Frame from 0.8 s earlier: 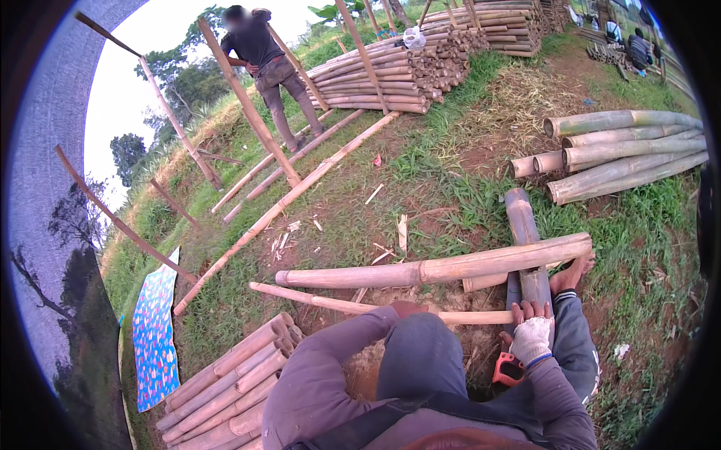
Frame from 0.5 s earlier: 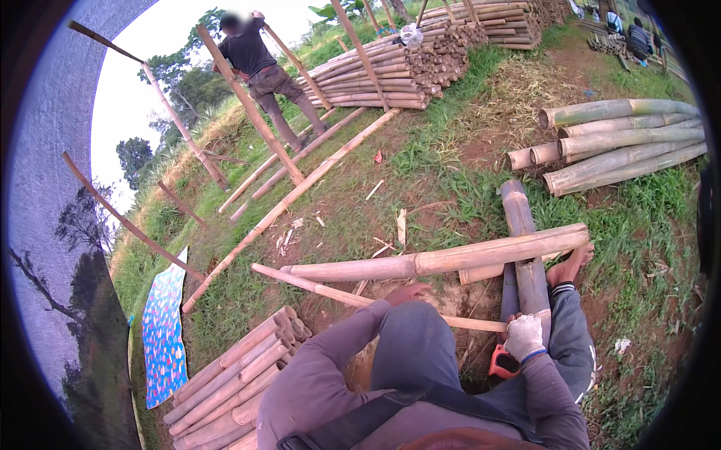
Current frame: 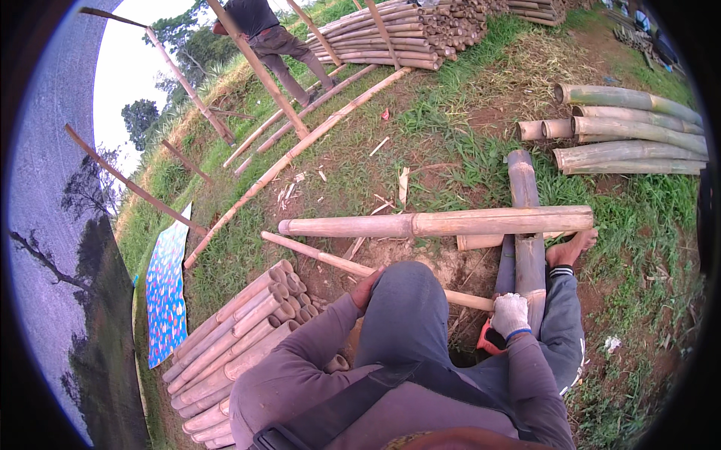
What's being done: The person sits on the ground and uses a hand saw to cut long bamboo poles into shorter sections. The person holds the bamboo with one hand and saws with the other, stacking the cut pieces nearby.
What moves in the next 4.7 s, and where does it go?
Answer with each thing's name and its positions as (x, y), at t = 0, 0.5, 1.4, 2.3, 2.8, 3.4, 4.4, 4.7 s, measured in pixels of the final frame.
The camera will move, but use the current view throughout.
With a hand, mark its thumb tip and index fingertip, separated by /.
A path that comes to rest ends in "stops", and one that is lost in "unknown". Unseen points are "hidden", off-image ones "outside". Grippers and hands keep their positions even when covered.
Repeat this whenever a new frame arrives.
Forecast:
thin bamboo measuring stick: (374, 273) (395, 266) (410, 224) (417, 220) (419, 224) (412, 223) stops
left hand: (383, 270)/(400, 273) (387, 279)/(391, 255) (407, 240)/(413, 222) (472, 246)/(487, 213) (467, 245)/(482, 214) (477, 238)/(486, 215) stops
right hand: (493, 315)/(497, 306) (524, 304)/(528, 293) (553, 242)/(554, 222) (550, 238)/(552, 218) (498, 327)/(499, 312) (481, 351)/(487, 341) (483, 357)/(490, 345) (469, 355)/(474, 343)

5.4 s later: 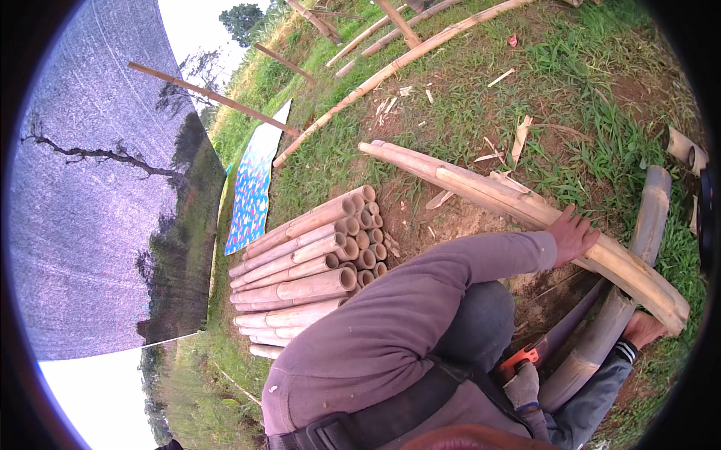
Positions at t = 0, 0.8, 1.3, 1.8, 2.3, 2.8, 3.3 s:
thin bamboo measuring stick: (516, 206) (561, 219) (577, 235) (582, 236) (582, 237) (520, 277) (502, 277)
hand saw with orange handle: (552, 340) (575, 373) (623, 430) (652, 390) (663, 364) (650, 393) (649, 382)
left hand: (572, 252)/(594, 229) (577, 245)/(609, 230) (562, 231)/(591, 217) (555, 237)/(589, 216) (558, 237)/(591, 217) (509, 277)/(536, 267) (558, 246)/(587, 215)
right hand: (495, 367)/(505, 358) (514, 422)/(534, 414) outside (606, 426)/(621, 418) (630, 394)/(643, 388) (621, 415)/(634, 412) (619, 413)/(630, 408)

